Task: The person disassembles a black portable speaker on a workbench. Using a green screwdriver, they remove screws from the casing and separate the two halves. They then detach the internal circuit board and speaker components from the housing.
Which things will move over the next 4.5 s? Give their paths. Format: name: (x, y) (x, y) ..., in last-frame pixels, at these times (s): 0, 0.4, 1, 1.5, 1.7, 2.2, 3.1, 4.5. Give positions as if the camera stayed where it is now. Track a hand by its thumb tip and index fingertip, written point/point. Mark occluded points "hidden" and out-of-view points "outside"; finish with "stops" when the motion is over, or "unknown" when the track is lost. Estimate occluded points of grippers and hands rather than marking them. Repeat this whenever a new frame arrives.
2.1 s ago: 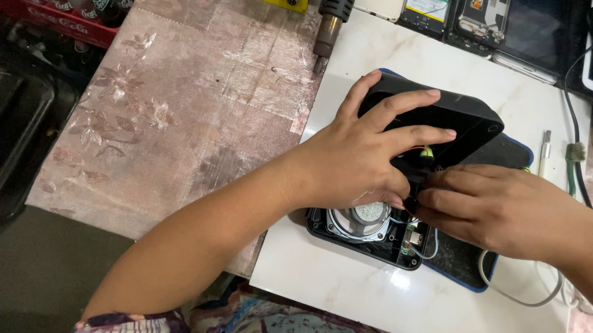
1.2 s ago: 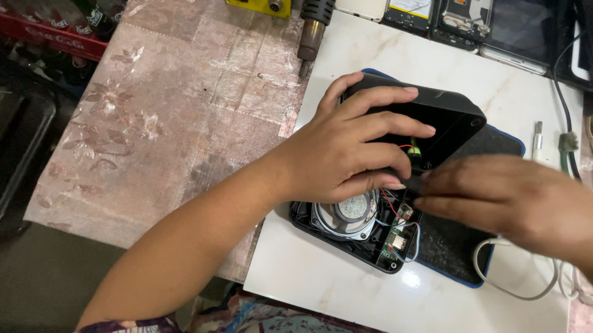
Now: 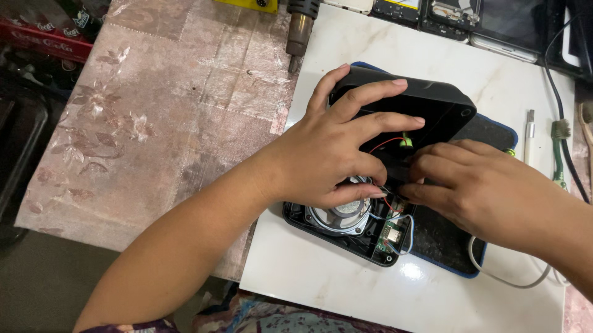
green-handled soldering iron: hidden hidden hidden hidden hidden hidden (479, 201) (503, 213)
left hand: (381, 205)/(366, 190) (383, 189)/(356, 182) (385, 200)/(358, 183) (383, 202)/(358, 184) (383, 204)/(357, 183) (381, 205)/(356, 185) (403, 196)/(382, 202) (413, 212)/(394, 208)
right hand: (436, 208)/(407, 190) (415, 213)/(405, 200) (442, 213)/(411, 200) (429, 212)/(406, 202) (422, 213)/(403, 200) (432, 216)/(397, 202) (468, 227)/(467, 214) (428, 229)/(427, 211)

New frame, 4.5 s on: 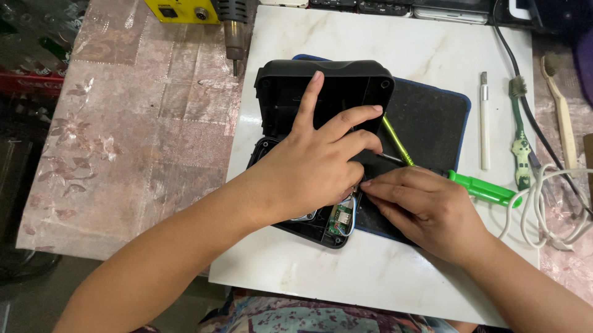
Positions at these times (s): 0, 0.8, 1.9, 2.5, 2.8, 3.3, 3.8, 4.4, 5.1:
black screwdriver with yellow cap: hidden hidden hidden hidden hidden (501, 101) (412, 129) (421, 118) (421, 118)
left hand: (354, 190)/(337, 189) (354, 179)/(351, 183) (341, 187)/(337, 181) (340, 188)/(336, 183) (338, 185)/(338, 182) (337, 180)/(336, 181) (336, 181)/(337, 181) (342, 193)/(338, 183) (344, 191)/(340, 185)
right hand: (375, 205)/(369, 187) (377, 209)/(370, 192) (539, 123)/(543, 104) (576, 65)/(583, 47) (591, 46)/(592, 27) (553, 88)/(542, 79) (476, 146)/(479, 124) (555, 92)/(574, 67) (589, 79)/outside

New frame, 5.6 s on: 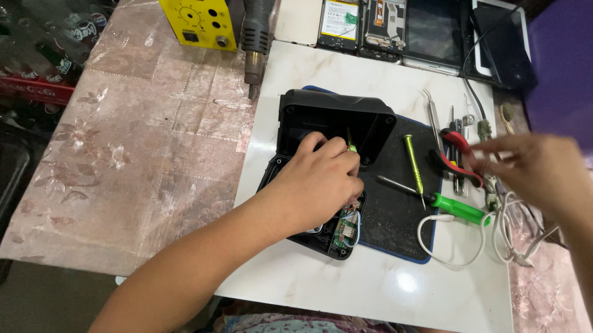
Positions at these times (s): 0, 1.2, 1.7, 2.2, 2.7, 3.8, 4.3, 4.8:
small coil of solder wire: (468, 119) (398, 161) (398, 168) stops
left hand: (350, 198)/(349, 196) (350, 196)/(350, 193) (345, 194)/(347, 196) (345, 192)/(344, 196) (349, 192)/(344, 195) (358, 186)/(351, 184) (340, 180)/(343, 183) (337, 189)/(346, 185)
right hand: (472, 161)/(475, 151) (403, 163)/(403, 151) (388, 204)/(388, 195) (375, 209)/(368, 199) (372, 206)/(369, 198) (373, 206)/(370, 199) (391, 199)/(386, 190) (458, 189)/(456, 181)

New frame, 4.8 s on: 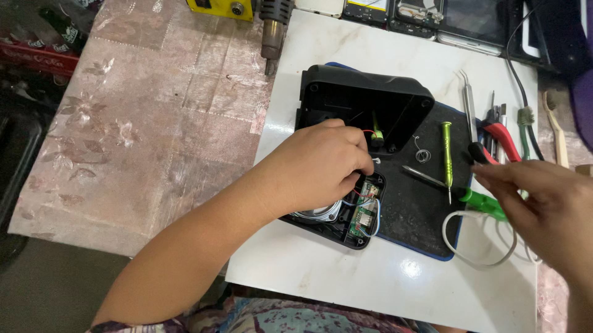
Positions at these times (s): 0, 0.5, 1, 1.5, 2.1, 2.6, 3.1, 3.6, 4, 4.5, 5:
lime-green precision screwdriver: (448, 160) (470, 143) (433, 171) (414, 179) (427, 184) (398, 196) (363, 196) (358, 177) (372, 190) (458, 137) (467, 126)
left hand: (355, 178)/(365, 174) (341, 169)/(367, 169) (338, 164)/(366, 166) (341, 165)/(368, 166) (353, 182)/(370, 178) (360, 196)/(365, 187) (341, 169)/(348, 173) (335, 171)/(345, 171) (331, 174)/(344, 177) (338, 168)/(351, 169) (343, 150)/(351, 156)
right hand: (488, 182)/(487, 173) (472, 158)/(491, 118) (435, 174)/(440, 161) (422, 184)/(422, 172) (438, 187)/(440, 177) (419, 208)/(403, 190) (389, 202)/(384, 198) (378, 197)/(389, 190) (376, 205)/(382, 188) (450, 151)/(449, 142) (457, 142)/(462, 137)

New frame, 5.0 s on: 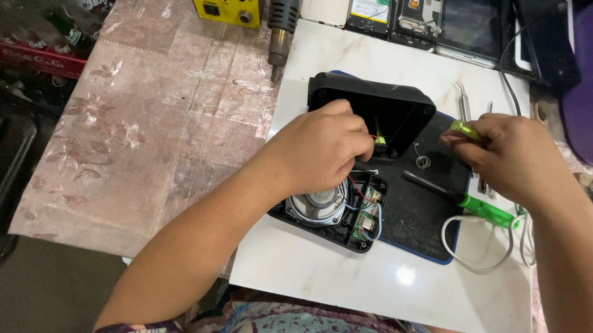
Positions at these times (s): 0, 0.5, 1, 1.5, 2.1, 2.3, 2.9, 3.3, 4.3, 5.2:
black speaker back cover: (371, 113) (371, 120) (370, 144) (373, 155) (341, 129) (341, 112) (348, 106) (355, 117) (356, 98) (371, 147)
lime-green precision screwdriver: (467, 131) (463, 132) (494, 136) (491, 201) (444, 110) (420, 102) (412, 108) (440, 123) (422, 101) (489, 136)
left hand: (349, 154)/(356, 160) (345, 109)/(354, 79) (340, 170)/(358, 113) (321, 167)/(353, 156) (306, 174)/(316, 112) (308, 158)/(307, 96) (319, 158)/(316, 89) (328, 164)/(336, 102) (329, 140)/(320, 73) (316, 162)/(331, 157)
right hand: (454, 148)/(459, 144) (455, 149)/(451, 140) (473, 145)/(467, 124) (462, 194)/(462, 169) (439, 121)/(427, 108) (416, 114)/(409, 104) (406, 115)/(402, 102) (435, 136)/(432, 126) (404, 111)/(408, 94) (473, 144)/(467, 129)

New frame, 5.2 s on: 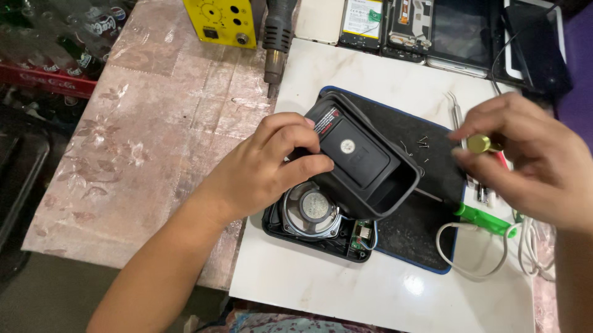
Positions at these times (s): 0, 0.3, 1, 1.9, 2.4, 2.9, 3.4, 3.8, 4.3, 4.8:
black speaker back cover: (361, 157) (357, 161) (354, 167) (360, 161) (364, 161) (355, 163) (364, 108) (366, 116) (350, 125) (352, 123)
lime-green precision screwdriver: (479, 144) (547, 168) (482, 211) (469, 199) (448, 178) (537, 206) (528, 174) (527, 185) (532, 196) (518, 200)
left hand: (310, 172)/(323, 167) (305, 158)/(325, 174) (303, 166)/(324, 186) (308, 164)/(328, 176) (311, 171)/(338, 179) (304, 164)/(327, 178) (330, 139)/(342, 75) (347, 100)/(348, 76) (340, 74)/(328, 97) (339, 86)/(327, 70)
right hand: (464, 153)/(458, 138) (537, 171)/(514, 157) (463, 208)/(494, 195) (469, 196)/(476, 191) (463, 183)/(477, 168) (540, 205)/outside (521, 181)/(558, 161) (523, 189)/(558, 165) (531, 199)/(560, 180) (512, 204)/(546, 172)

